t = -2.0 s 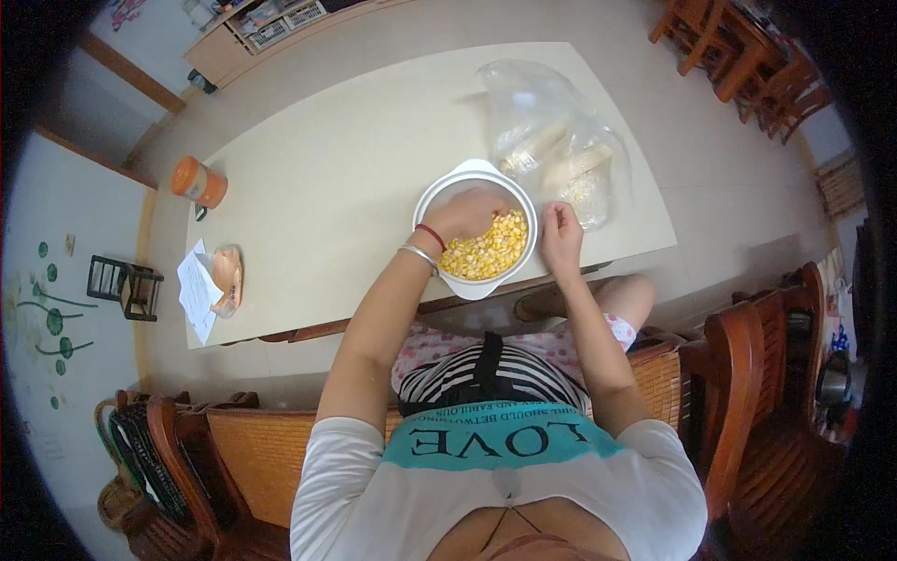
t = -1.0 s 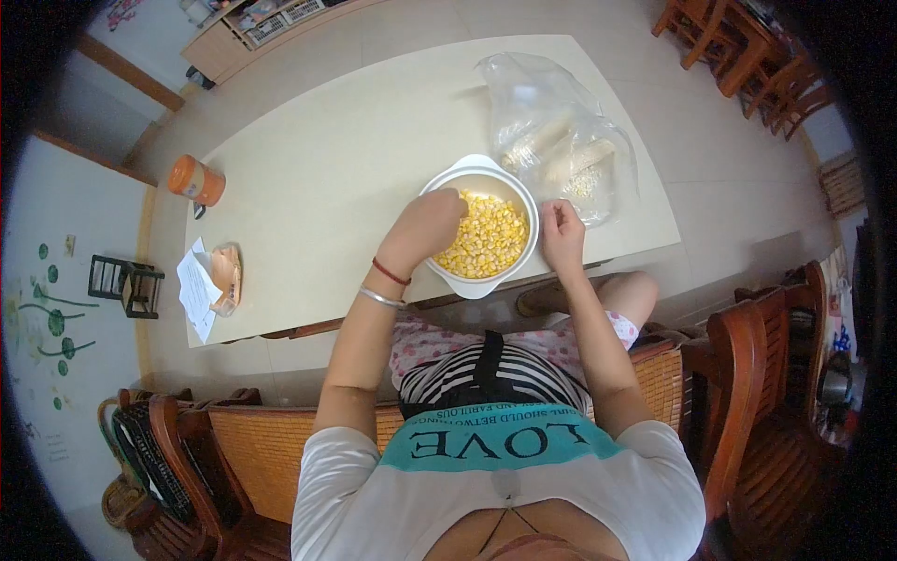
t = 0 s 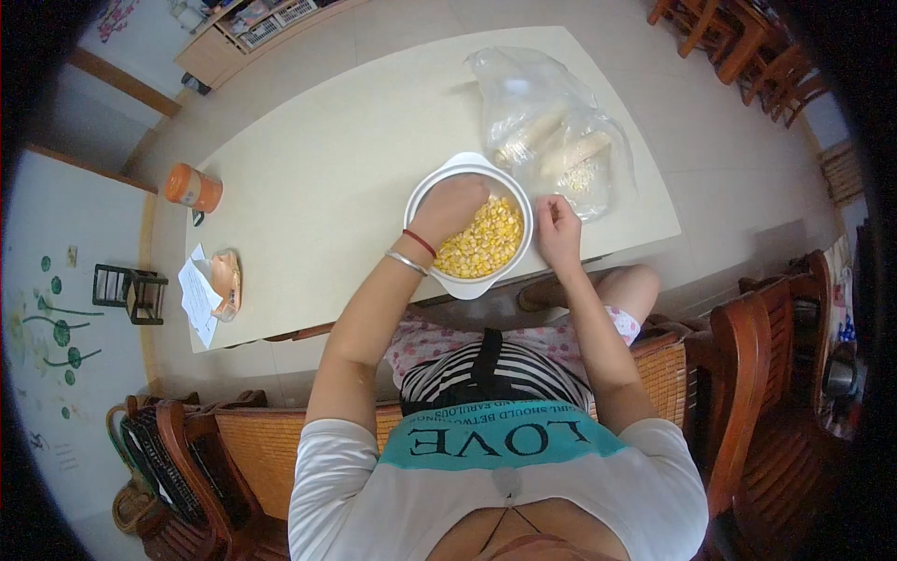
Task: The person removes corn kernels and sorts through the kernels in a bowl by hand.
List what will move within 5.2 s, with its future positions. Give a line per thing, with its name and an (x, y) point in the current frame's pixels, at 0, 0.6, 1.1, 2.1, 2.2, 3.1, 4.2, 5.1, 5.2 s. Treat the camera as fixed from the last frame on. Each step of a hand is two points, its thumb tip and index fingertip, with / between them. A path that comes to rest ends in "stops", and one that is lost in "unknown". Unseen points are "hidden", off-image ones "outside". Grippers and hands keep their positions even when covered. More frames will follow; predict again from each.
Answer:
corn kernel: hidden (494, 201) (466, 194) (462, 201) (464, 201) (450, 192) hidden hidden hidden
corn kernel: hidden hidden hidden hidden hidden hidden (498, 211) (471, 196) (468, 196)
left hand: (478, 202)/(479, 201) (491, 206)/(486, 199) (458, 202)/(457, 193) (457, 205)/(459, 198) (457, 206)/(459, 198) (448, 196)/(444, 191) (500, 218)/(505, 207) (471, 201)/(473, 186) (468, 199)/(471, 183)
right hand: (541, 203)/(539, 206) (541, 203)/(538, 205) (483, 191)/(481, 196) (468, 202)/(468, 209) (468, 203)/(467, 209) (511, 173)/(503, 178) (537, 189)/(535, 190) (479, 193)/(479, 194) (474, 195)/(473, 195)

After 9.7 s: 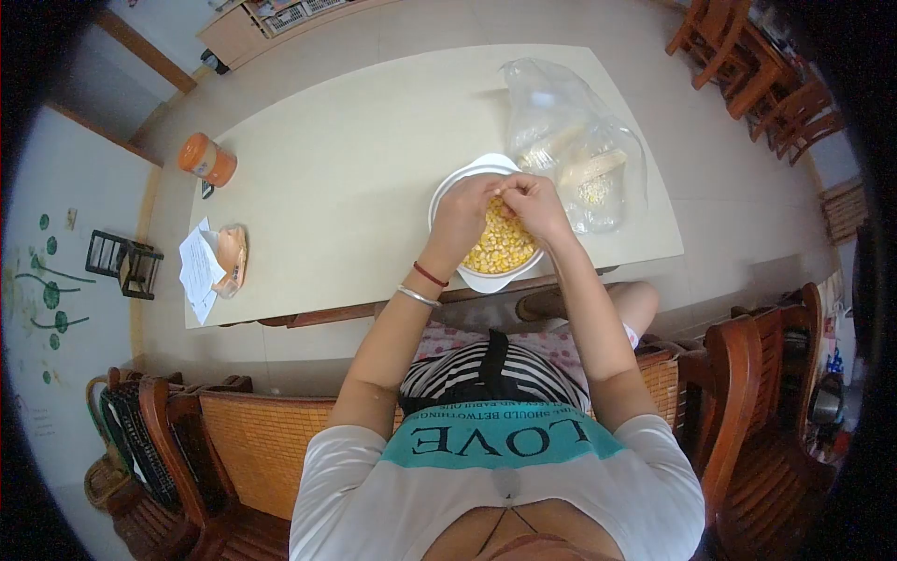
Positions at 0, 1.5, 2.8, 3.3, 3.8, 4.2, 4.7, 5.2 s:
corn kernel: hidden hidden hidden hidden (508, 209) (487, 200) stops
left hand: (492, 192)/(498, 181) (484, 181)/(484, 172) (521, 220)/(529, 213) (518, 231)/(523, 219) (506, 213)/(505, 204) (490, 206)/(487, 195) stops
right hand: (502, 192)/(496, 196) (605, 173)/(598, 178) (573, 212)/(572, 207) (569, 209)/(567, 207) (574, 207)/(571, 202) (497, 209)/(494, 208) (493, 202)/(486, 204) (495, 202)/(486, 207)

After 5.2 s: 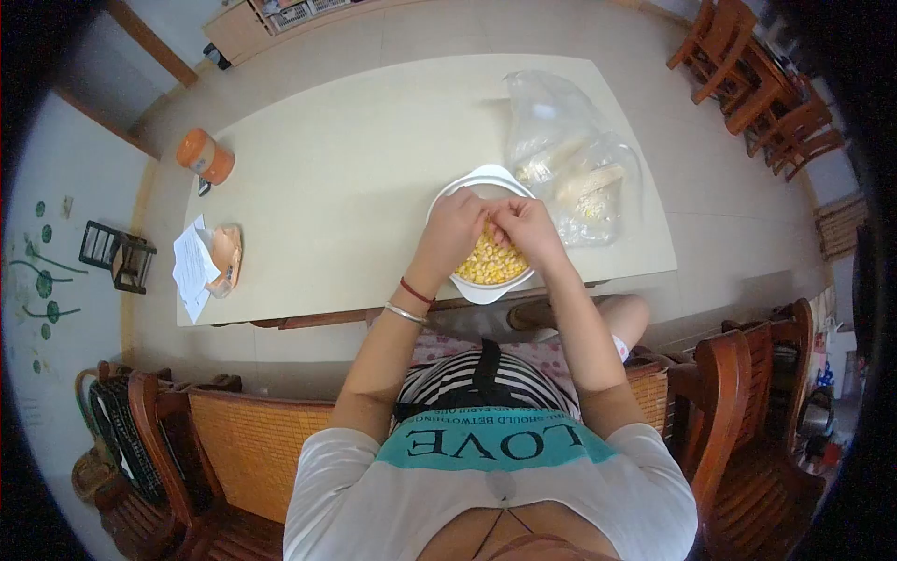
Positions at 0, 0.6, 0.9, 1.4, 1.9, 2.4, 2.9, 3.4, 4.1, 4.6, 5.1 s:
left hand: (483, 215)/(484, 209) (485, 220)/(483, 214) (483, 217)/(481, 210) (476, 207)/(474, 204) (498, 252)/(503, 232) (504, 230)/(514, 222) (480, 225)/(480, 223) (511, 240)/(519, 238) (507, 224)/(519, 220) (490, 235)/(505, 234) (486, 209)/(495, 206)
right hand: (493, 214)/(484, 219) (495, 215)/(493, 226) (496, 212)/(488, 221) (615, 190)/(607, 192) (585, 209)/(581, 204) (593, 235)/(590, 231) (590, 233)/(586, 232) (599, 232)/(591, 235) (599, 228)/(589, 234) (593, 230)/(585, 236) (595, 229)/(589, 229)

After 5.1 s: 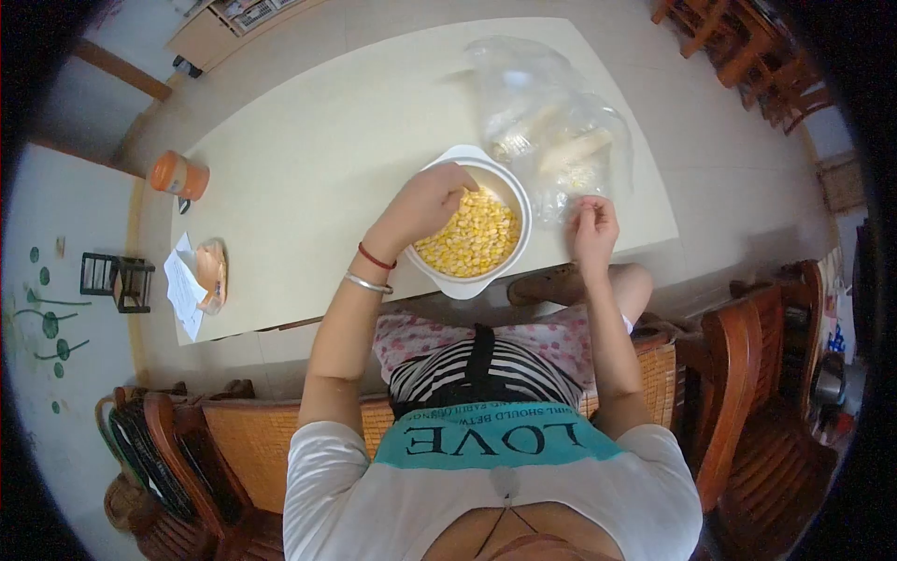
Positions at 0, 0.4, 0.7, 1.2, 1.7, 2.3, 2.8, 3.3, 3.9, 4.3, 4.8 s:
corn kernel: hidden hidden hidden hidden hidden hidden (451, 190) (457, 178) (475, 173) stops
left hand: (459, 196)/(469, 191) (440, 196)/(452, 190) (437, 199)/(451, 191) (432, 192)/(453, 180) (430, 191)/(450, 180) (459, 209)/(463, 198) (451, 196)/(446, 188) (453, 183)/(451, 180) (469, 174)/(469, 173) (465, 173)/(467, 171) (473, 179)/(471, 174)
right hand: (585, 202)/(578, 203) (476, 206)/(479, 198) (459, 206)/(476, 217) (453, 173)/(442, 193) (460, 162)/(448, 184) (458, 163)/(444, 182) (455, 183)/(451, 185) (467, 182)/(468, 187) (473, 178)/(482, 181) (488, 170)/(488, 175) (479, 180)/(486, 181)

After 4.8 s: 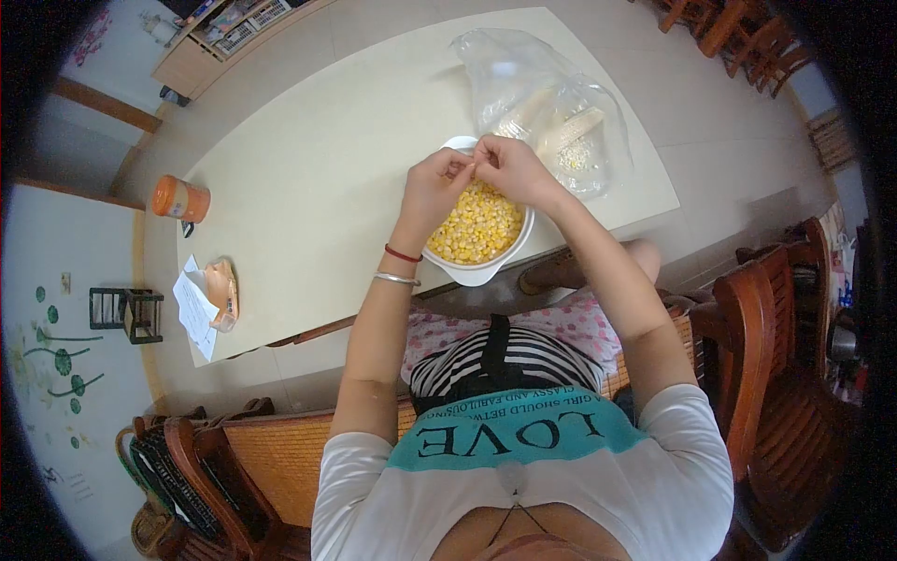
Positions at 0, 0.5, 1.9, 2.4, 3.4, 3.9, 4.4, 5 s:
left hand: (470, 168)/(468, 164) (461, 184)/(466, 181) (469, 172)/(471, 168) (471, 176)/(473, 171) (496, 231)/(497, 214) (488, 195)/(488, 190) (509, 218)/(509, 214) (465, 171)/(469, 171)
right hand: (477, 169)/(483, 169) (591, 142)/(582, 155) (483, 172)/(482, 178) (488, 174)/(487, 177) (582, 147)/(581, 143) (590, 161)/(588, 161) (584, 171)/(582, 169) (503, 160)/(500, 155)

